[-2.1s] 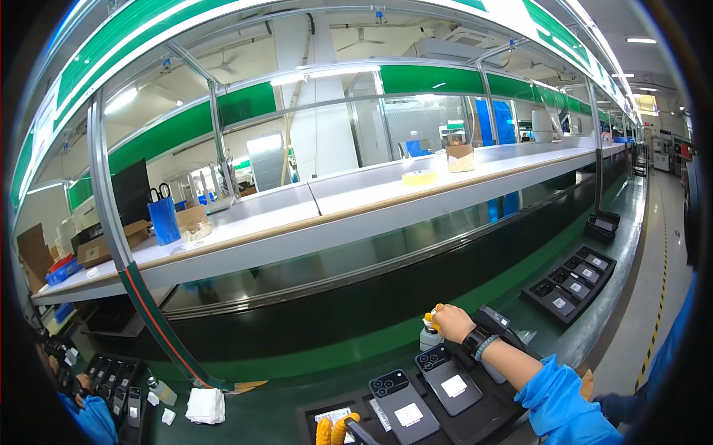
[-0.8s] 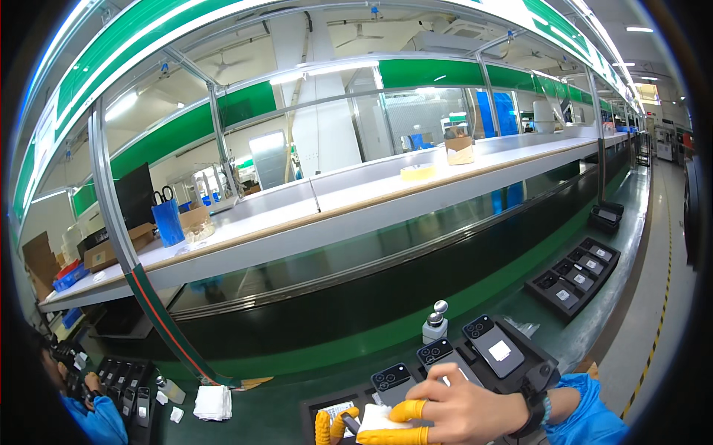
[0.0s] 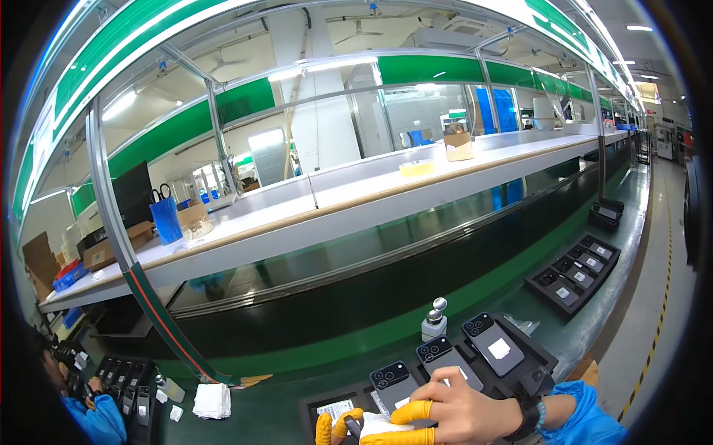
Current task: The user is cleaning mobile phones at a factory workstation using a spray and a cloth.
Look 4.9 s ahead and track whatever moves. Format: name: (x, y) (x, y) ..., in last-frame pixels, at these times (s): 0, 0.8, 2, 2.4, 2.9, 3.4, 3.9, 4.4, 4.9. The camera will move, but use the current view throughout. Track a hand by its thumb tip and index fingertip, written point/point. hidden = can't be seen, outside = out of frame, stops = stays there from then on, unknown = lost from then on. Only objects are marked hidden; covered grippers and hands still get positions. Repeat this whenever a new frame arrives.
white cleaning cloth: (379, 426) (413, 432) (437, 305) (434, 317) (437, 313) (387, 412) (405, 437) (389, 422) (418, 428)
grey phone with printed screen film: (355, 429) (357, 433) (359, 427) (365, 425) (370, 428) (364, 426) (365, 434) stops
left hand: outside/(322, 411) outside/(322, 408) outside/(346, 413) outside/(326, 412) outside/(328, 410) outside/(327, 411) outside/(325, 410) outside/(328, 411) outside/(335, 413)
right hand: (422, 442)/(388, 439) outside/(428, 440) (447, 309)/(439, 300) (447, 322)/(444, 321) (447, 314)/(447, 312) (426, 427)/(393, 426) outside (430, 442)/(397, 437) outside

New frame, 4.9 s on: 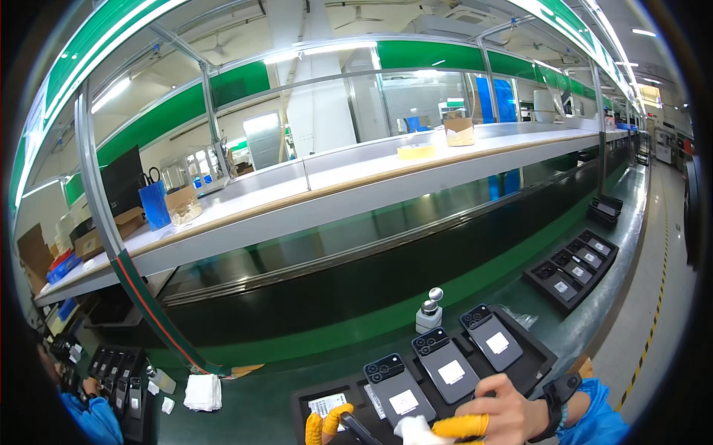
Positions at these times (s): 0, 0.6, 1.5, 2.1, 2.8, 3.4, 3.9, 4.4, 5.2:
white cleaning cloth: (416, 431) (386, 432) (391, 428) (412, 428) (408, 440) (439, 307) (427, 299) stops
grey phone with printed screen film: (360, 432) (360, 430) (355, 433) (352, 432) (358, 435) (342, 431) (313, 409) (321, 417) (335, 415)
grey phone with printed screen film: (399, 392) (399, 392) (399, 392) (399, 392) (399, 392) (399, 392) (399, 392) (391, 383) (371, 409)
left hand: outside/(327, 410) outside/(318, 407) outside/(331, 412) outside/(311, 409) outside/(317, 408) outside/(302, 412) (340, 432)/(281, 398) (341, 428)/(286, 399) (338, 422)/(309, 397)
right hand: outside outside outside outside/(426, 444) outside (450, 318)/(441, 302) (433, 303)/(431, 298) (381, 413)/(399, 383) (378, 398)/(378, 390)

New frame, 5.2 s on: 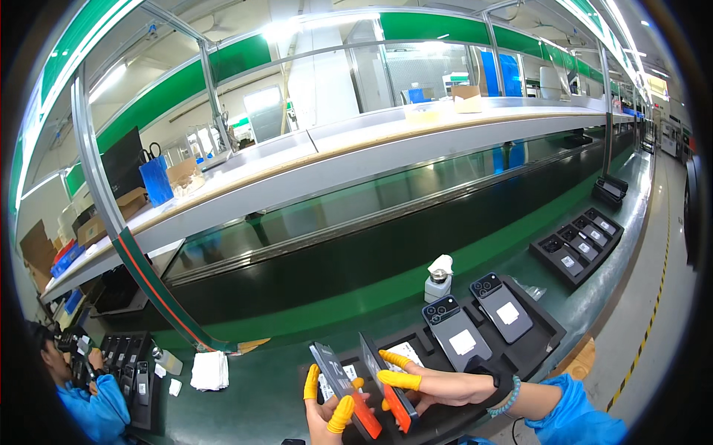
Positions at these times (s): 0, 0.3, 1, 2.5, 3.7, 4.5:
grey phone with printed screen film: (344, 389) (342, 398) (379, 412) (339, 404) (367, 408) (365, 398)
grey phone with printed screen film: (384, 382) (381, 398) (408, 415) (427, 391) (431, 413) (430, 399)
left hand: (348, 397)/(317, 371) (323, 394)/(339, 381) (364, 381)/(378, 385) (305, 404)/(364, 383) (358, 413)/(385, 408) (354, 410)/(382, 405)
right hand: (390, 370)/(387, 362) (383, 367)/(362, 394) (410, 377)/(386, 411) (450, 359)/(407, 379) (457, 385)/(393, 408) (453, 383)/(396, 402)

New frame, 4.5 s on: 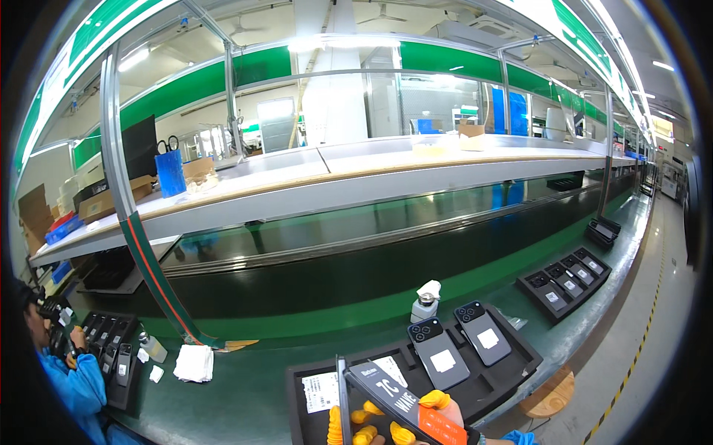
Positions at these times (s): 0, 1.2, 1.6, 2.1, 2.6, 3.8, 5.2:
grey phone with printed screen film: (343, 404) (357, 435) (332, 432) (305, 426) (314, 390) (328, 388) (334, 424)
grey phone with printed screen film: (405, 405) (425, 444) (430, 432) (437, 417) (380, 372) (398, 387) (398, 387)
left hand: (332, 415)/(359, 412) outside outside (295, 444)/(341, 440) (329, 407)/(298, 382) (371, 394)/(338, 377) (449, 373)/(431, 343)
right hand: (428, 395)/(373, 409) (446, 403)/(384, 443) (450, 405)/(387, 444) (455, 384)/(392, 419) (370, 386)/(402, 366) (404, 387)/(420, 363) (462, 353)/(479, 324)

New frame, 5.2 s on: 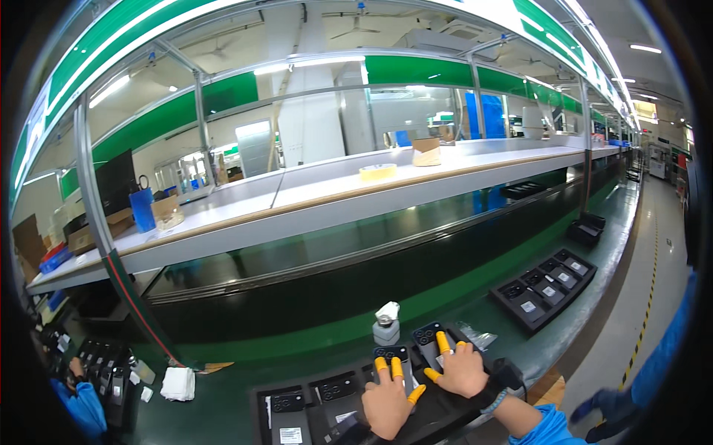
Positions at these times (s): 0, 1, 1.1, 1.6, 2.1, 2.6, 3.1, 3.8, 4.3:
grey phone with white sticker: (393, 370) (390, 384) stops
left hand: (414, 394)/(393, 365) (252, 382)/(240, 363) (269, 404)/(259, 384) (297, 412)/(290, 387) (335, 441)/(339, 419) outside outside (156, 374)/(160, 340) (258, 372)/(253, 349)
right hand: (428, 373)/(447, 345) (213, 437)/(184, 415) (219, 444)/(195, 423) outside/(214, 440) outside outside/(192, 442) outside/(199, 432) outside/(222, 420) outside/(256, 416)

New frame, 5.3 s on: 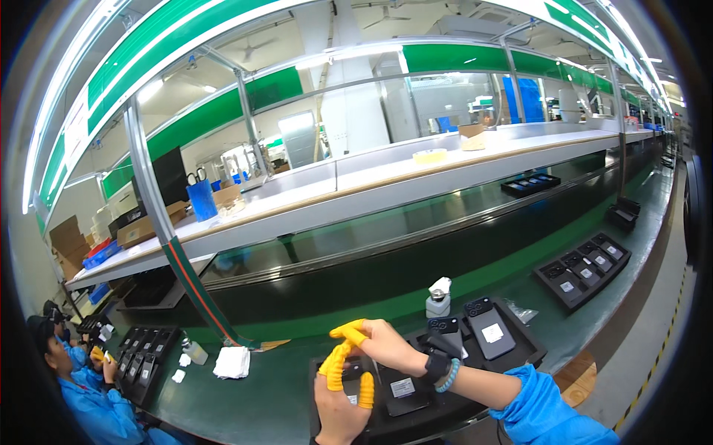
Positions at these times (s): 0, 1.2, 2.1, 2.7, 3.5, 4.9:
left hand: (369, 376)/(343, 350) (372, 410)/(352, 385) (347, 406)/(329, 384) (325, 407)/(309, 396) (317, 422)/(290, 402) (363, 425)/(316, 398)
right hand: (349, 337)/(338, 334) (336, 328)/(307, 326) (344, 323)/(335, 300) (283, 344)/(285, 325) (250, 360)/(246, 347) (295, 344)/(285, 305)

